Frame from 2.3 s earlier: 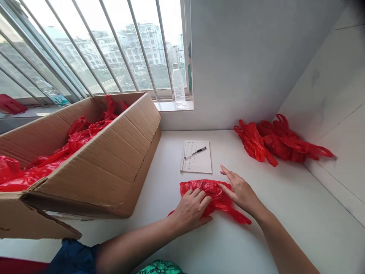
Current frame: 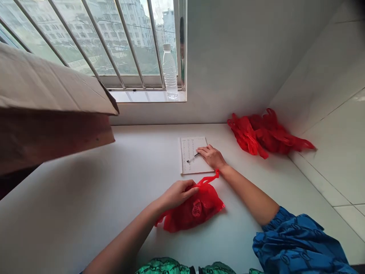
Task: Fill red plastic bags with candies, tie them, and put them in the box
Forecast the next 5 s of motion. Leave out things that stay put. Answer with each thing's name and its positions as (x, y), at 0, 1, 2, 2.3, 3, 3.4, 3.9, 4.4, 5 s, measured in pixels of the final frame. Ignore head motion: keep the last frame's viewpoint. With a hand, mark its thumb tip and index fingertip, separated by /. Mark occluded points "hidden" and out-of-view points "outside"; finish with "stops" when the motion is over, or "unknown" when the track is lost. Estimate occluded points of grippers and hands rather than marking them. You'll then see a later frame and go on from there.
black and clear pen: (194, 157) (199, 155) (206, 157) (206, 157) (207, 156) (210, 159) (205, 165) (203, 167) (221, 164)
left hand: (199, 188)/(194, 196) (190, 170)/(184, 178) (190, 175)/(184, 181) (190, 175)/(184, 181) (190, 175)/(185, 181) (190, 174)/(194, 175) (190, 175)/(190, 180) (190, 177)/(190, 181) (192, 196)/(188, 189)
right hand: (201, 154)/(195, 152) (202, 152)/(205, 157) (198, 160)/(199, 163) (197, 160)/(199, 163) (198, 158)/(200, 162) (201, 162)/(200, 164) (197, 163)/(189, 164) (193, 167)/(183, 167) (217, 161)/(224, 170)

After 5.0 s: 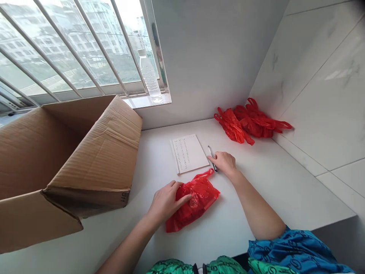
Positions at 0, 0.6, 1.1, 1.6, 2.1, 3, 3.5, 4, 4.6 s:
red plastic candy bag: (193, 200) (175, 176) (177, 170) (176, 173) outside (31, 198) stops
red plastic candy bag: hidden hidden hidden hidden hidden hidden (223, 119) (228, 121) (185, 165)
left hand: (189, 194)/(184, 189) (162, 171)/(168, 168) (166, 168)/(172, 165) (178, 179)/(177, 178) outside unknown
right hand: (209, 156)/(216, 163) (203, 152)/(184, 166) (188, 168)/(180, 166) (188, 170)/(181, 169) (191, 172)/(183, 176) (185, 171)/(182, 174) (229, 125)/(227, 123) (232, 122)/(231, 125) (200, 161)/(199, 159)

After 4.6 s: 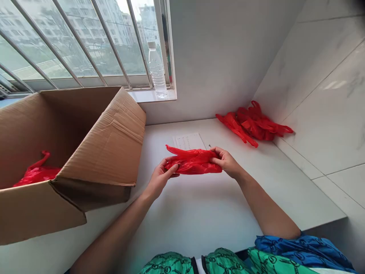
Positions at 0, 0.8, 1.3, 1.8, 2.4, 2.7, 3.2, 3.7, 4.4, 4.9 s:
red plastic candy bag: (193, 161) (201, 185) (202, 191) (199, 187) (199, 192) (206, 191) (201, 184) (202, 186) (210, 195) hidden
left hand: (180, 164)/(179, 158) (196, 195)/(195, 196) (194, 189)/(193, 186) (193, 188)/(193, 182) (183, 177)/(185, 175) (207, 199)/(204, 179) (205, 205)/(206, 185) (207, 206)/(206, 186) (201, 191)/(198, 193) unknown
right hand: (208, 159)/(206, 156) (211, 194)/(211, 192) (216, 182)/(207, 176) (210, 186)/(207, 185) (218, 192)/(217, 195) (202, 191)/(199, 171) unknown

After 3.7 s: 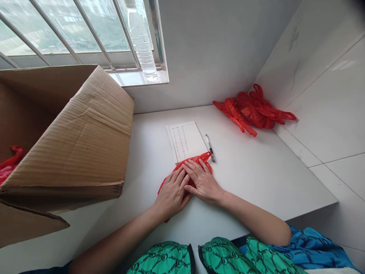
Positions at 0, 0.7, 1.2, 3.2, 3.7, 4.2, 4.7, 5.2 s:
red plastic candy bag: (187, 173) (193, 183) hidden outside outside outside outside hidden
red plastic candy bag: (232, 113) (232, 113) (232, 113) (232, 113) (232, 113) (226, 110) (184, 154) (181, 153)
left hand: (192, 192)/(194, 173) (186, 178)/(184, 180) unknown
right hand: (184, 187)/(182, 165) (218, 157)/(212, 152) (205, 156)/(201, 153) (203, 147)/(200, 147) (225, 121)/(224, 118) (227, 106)/(230, 104) (199, 143)/(203, 142) (193, 164)/(195, 162)

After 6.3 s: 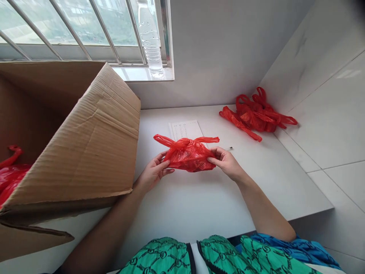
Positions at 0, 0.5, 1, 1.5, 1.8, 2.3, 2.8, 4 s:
red plastic candy bag: (189, 155) (189, 165) (191, 168) (185, 165) (185, 166) (186, 170) (189, 172) (192, 177)
left hand: (171, 161)/(172, 152) (175, 166)/(174, 160) (178, 166)/(177, 167) (172, 160)/(175, 160) (172, 159)/(175, 158) (178, 172)/(182, 171) (186, 176)/(181, 156) (186, 177)/(189, 163)
right hand: (208, 158)/(205, 154) (213, 152)/(214, 154) (214, 152)/(212, 153) (206, 159)/(205, 162) (206, 158)/(206, 161) (210, 156)/(210, 163) (198, 169)/(190, 166) (192, 179)/(187, 169)

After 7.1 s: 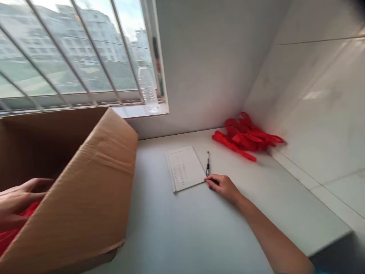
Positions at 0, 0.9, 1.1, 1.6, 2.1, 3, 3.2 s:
red plastic candy bag: (234, 143) (234, 140) (231, 157) (190, 215) (185, 217) (184, 226) (183, 226)
right hand: (206, 181)/(204, 182) (234, 146)/(234, 145) (236, 151)/(240, 151) (203, 218)/(203, 209) (201, 217)/(193, 212) (198, 208)/(191, 190) (196, 209)/(196, 188)

